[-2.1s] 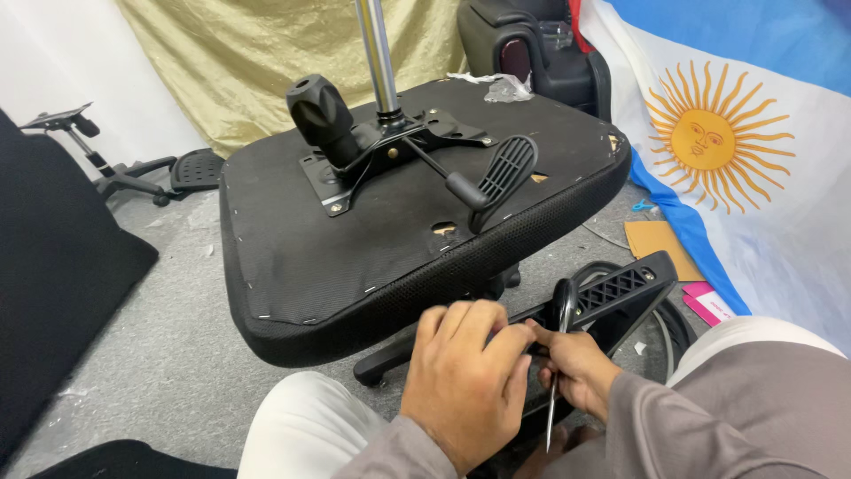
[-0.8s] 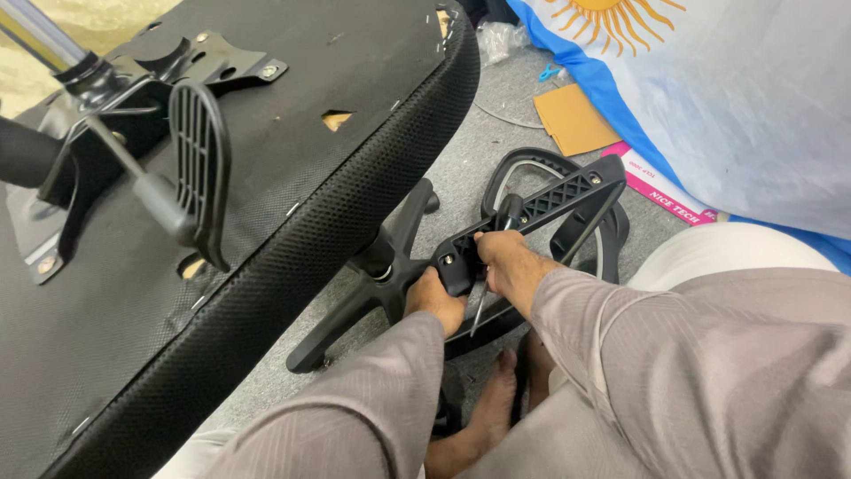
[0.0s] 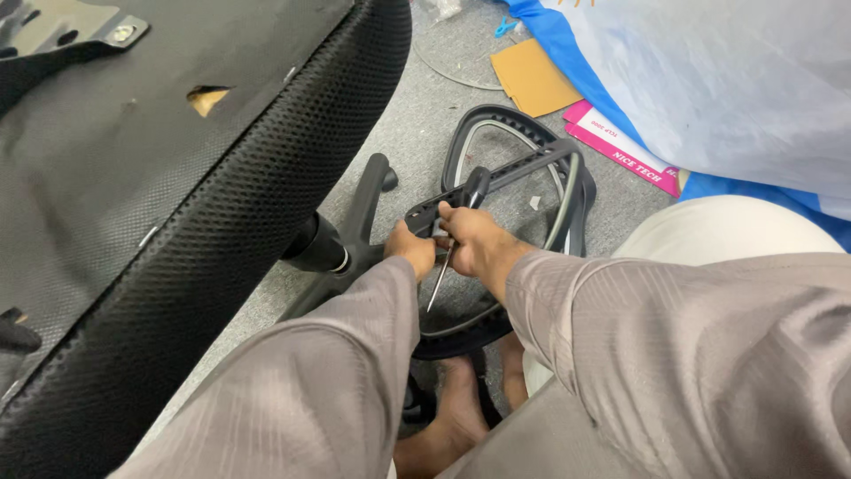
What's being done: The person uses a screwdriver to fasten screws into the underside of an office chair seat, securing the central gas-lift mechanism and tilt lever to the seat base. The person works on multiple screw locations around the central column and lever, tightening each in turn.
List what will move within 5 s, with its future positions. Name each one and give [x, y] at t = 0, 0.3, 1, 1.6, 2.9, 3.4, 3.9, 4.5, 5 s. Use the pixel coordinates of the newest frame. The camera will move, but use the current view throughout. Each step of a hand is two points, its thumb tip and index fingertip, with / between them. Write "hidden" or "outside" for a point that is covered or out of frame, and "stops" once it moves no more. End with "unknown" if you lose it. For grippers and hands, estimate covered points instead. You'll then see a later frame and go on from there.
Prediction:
black-handled screwdriver: [460, 221] [478, 229] [523, 234] [539, 178] [431, 262] [472, 259] [517, 264] [570, 151] [476, 157]
black loop armrest: [512, 220] [496, 224] [474, 465] stops
office chair seat with gas lift: [140, 186] [140, 186] [140, 186] [355, 256] [398, 276] [383, 279] [387, 277] [381, 268] [381, 268]
left hand: [436, 243]/[414, 228] [453, 245]/[429, 226] [492, 281]/[483, 260] [310, 258]/[271, 251] [333, 319]/[310, 375] [339, 334]/[324, 402] [367, 330]/[375, 378] [446, 387]/[424, 450] [455, 272]/[447, 251]
right hand: [442, 203]/[439, 214] [456, 219]/[450, 233] [501, 233]/[514, 225] [514, 194]/[509, 182] [432, 275]/[421, 249] [470, 274]/[470, 248] [498, 273]/[510, 255] [529, 134]/[518, 135] [460, 176]/[450, 136]

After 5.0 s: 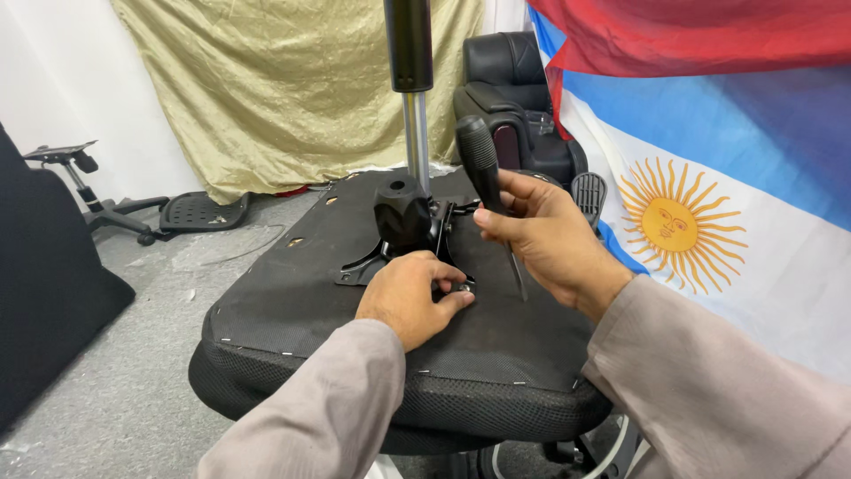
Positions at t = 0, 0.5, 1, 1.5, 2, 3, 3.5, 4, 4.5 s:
black-handled screwdriver: [491, 197] [486, 181] [477, 191] [475, 189] [469, 189] [472, 181] [464, 185] [471, 186] [456, 185]
left hand: [467, 302]/[458, 283] [467, 299]/[466, 283] [469, 278]/[471, 268] [468, 277]/[468, 267] [468, 275]/[475, 276] [470, 274]/[477, 277] [474, 282]/[475, 277] stops
right hand: [477, 213]/[466, 178] [482, 202]/[477, 180] [466, 213]/[469, 184] [458, 210]/[472, 193] [446, 185]/[447, 172] [426, 153]/[468, 181] [426, 170]/[461, 184] [423, 150]/[445, 180] [407, 154]/[453, 186]

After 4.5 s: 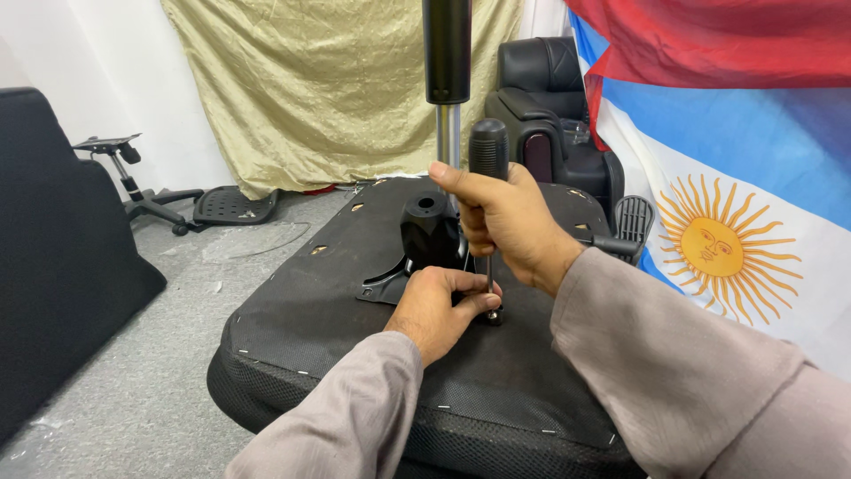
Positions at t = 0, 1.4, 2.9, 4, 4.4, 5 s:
black-handled screwdriver: [489, 202] [512, 200] [505, 198] [506, 198] [520, 198] [513, 197]
right hand: [441, 168]/[487, 203] [486, 180]/[478, 198] [479, 180]/[473, 204] [483, 183]/[475, 204] [499, 175]/[490, 199] [490, 180]/[484, 206]

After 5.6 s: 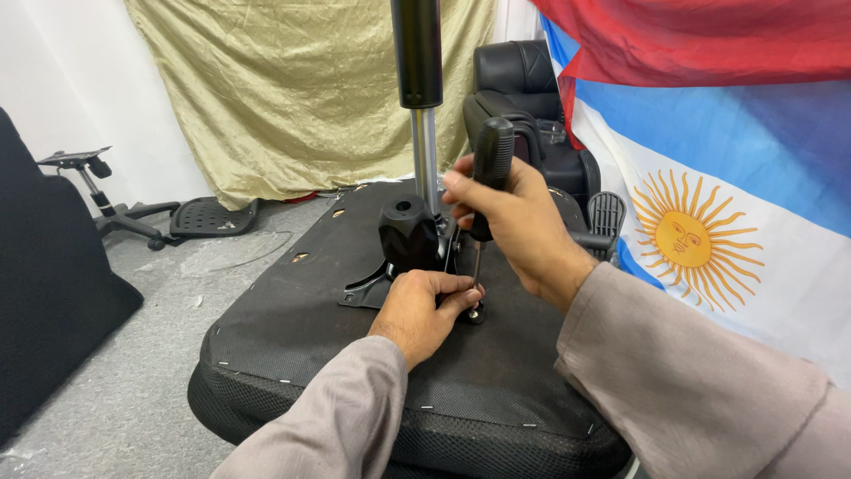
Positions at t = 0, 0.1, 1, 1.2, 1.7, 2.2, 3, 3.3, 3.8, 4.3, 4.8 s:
black-handled screwdriver: [485, 202] [484, 202] [464, 202] [471, 202] [481, 200] [468, 202] stops
right hand: [451, 181]/[456, 182] [450, 165]/[465, 180] [430, 167]/[448, 193] [429, 194]/[448, 188] [453, 206]/[466, 198] [449, 221]/[449, 201] [460, 218]/[453, 193] [460, 214]/[461, 203] [467, 207]/[475, 193] [465, 215]/[462, 184] [455, 218]/[459, 181]

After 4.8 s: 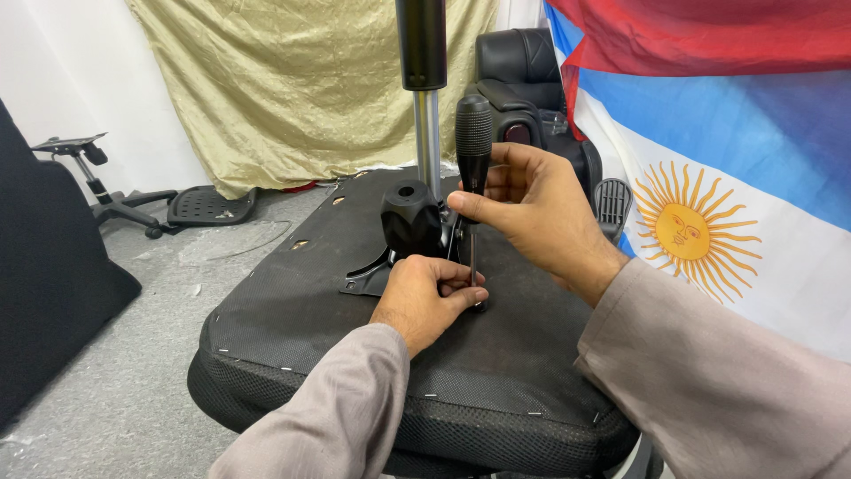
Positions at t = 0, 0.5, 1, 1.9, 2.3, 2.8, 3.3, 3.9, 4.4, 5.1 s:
black-handled screwdriver: [473, 184] [476, 184] [469, 185] [492, 182] [484, 182] [488, 185] [476, 183] [475, 184] [482, 186] [473, 184]
right hand: [460, 203]/[464, 167] [462, 204]/[465, 179] [463, 202]/[479, 172] [481, 182]/[478, 178] [474, 195]/[477, 172] [470, 202]/[479, 190] [465, 192]/[466, 165] [453, 202]/[459, 169] [460, 201]/[462, 178] [460, 200]/[459, 175]

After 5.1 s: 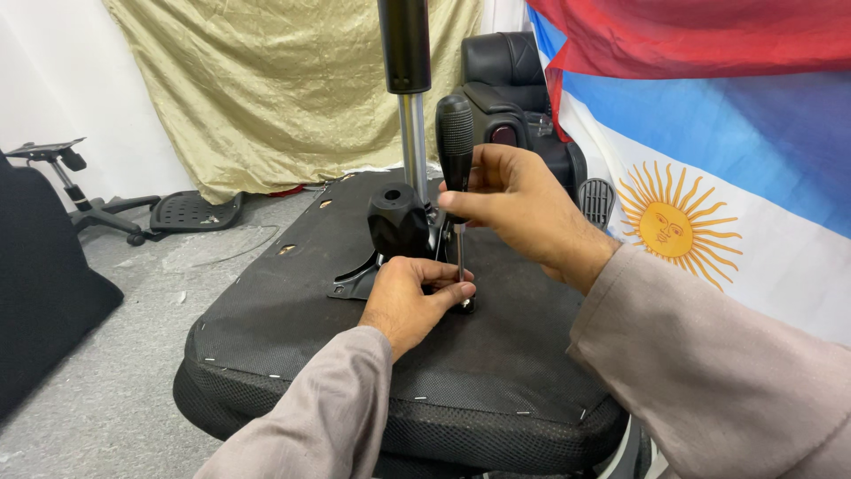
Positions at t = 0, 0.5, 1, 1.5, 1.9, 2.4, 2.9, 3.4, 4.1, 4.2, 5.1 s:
right hand: [443, 200]/[442, 175] [452, 203]/[456, 181] [458, 189]/[454, 168] [448, 206]/[449, 173] [453, 209]/[450, 172] [441, 204]/[444, 180] [441, 201]/[444, 178] [450, 191]/[453, 134] [448, 191]/[451, 159] [450, 185]/[451, 160] [443, 189]/[466, 188]

